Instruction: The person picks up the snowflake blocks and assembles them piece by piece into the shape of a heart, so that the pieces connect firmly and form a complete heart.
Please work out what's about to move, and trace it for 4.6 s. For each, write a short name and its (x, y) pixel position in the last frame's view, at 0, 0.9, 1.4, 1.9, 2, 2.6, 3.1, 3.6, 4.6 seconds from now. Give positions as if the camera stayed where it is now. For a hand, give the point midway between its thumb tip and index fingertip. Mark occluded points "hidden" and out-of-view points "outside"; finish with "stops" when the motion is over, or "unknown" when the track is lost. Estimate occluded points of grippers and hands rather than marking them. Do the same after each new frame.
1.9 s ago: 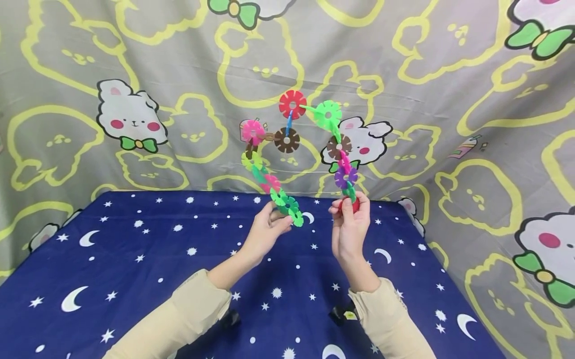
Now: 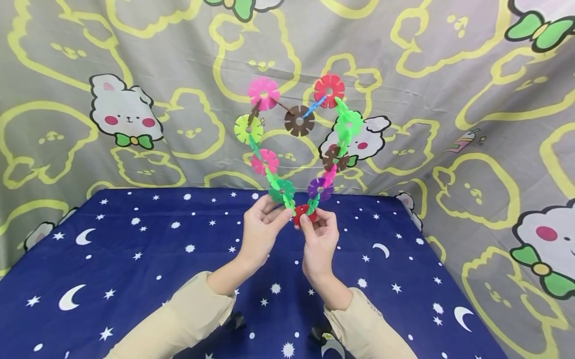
multicolored snowflake block heart: (298, 150) (300, 151) (310, 157) (310, 163) (306, 165) (301, 160) (291, 157) (293, 158) (288, 162)
left hand: (289, 203) (277, 195) (284, 199) (284, 198) (283, 200) (282, 197) (276, 192) stops

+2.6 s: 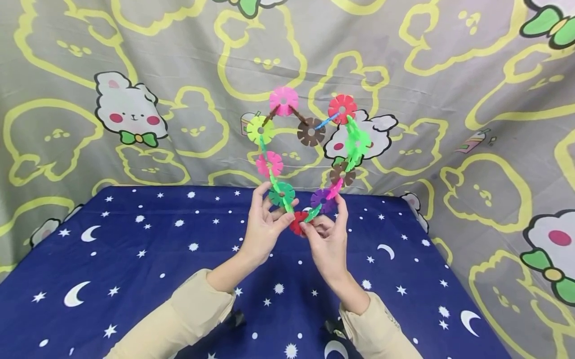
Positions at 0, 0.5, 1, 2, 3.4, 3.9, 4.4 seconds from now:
multicolored snowflake block heart: (306, 160) (296, 157) (298, 158) (293, 162) (299, 167) (295, 179) (288, 204)
left hand: (286, 198) (280, 193) (284, 197) (281, 197) (283, 201) (280, 203) (279, 215)
right hand: (319, 209) (315, 204) (319, 204) (314, 206) (318, 204) (313, 207) (302, 219)

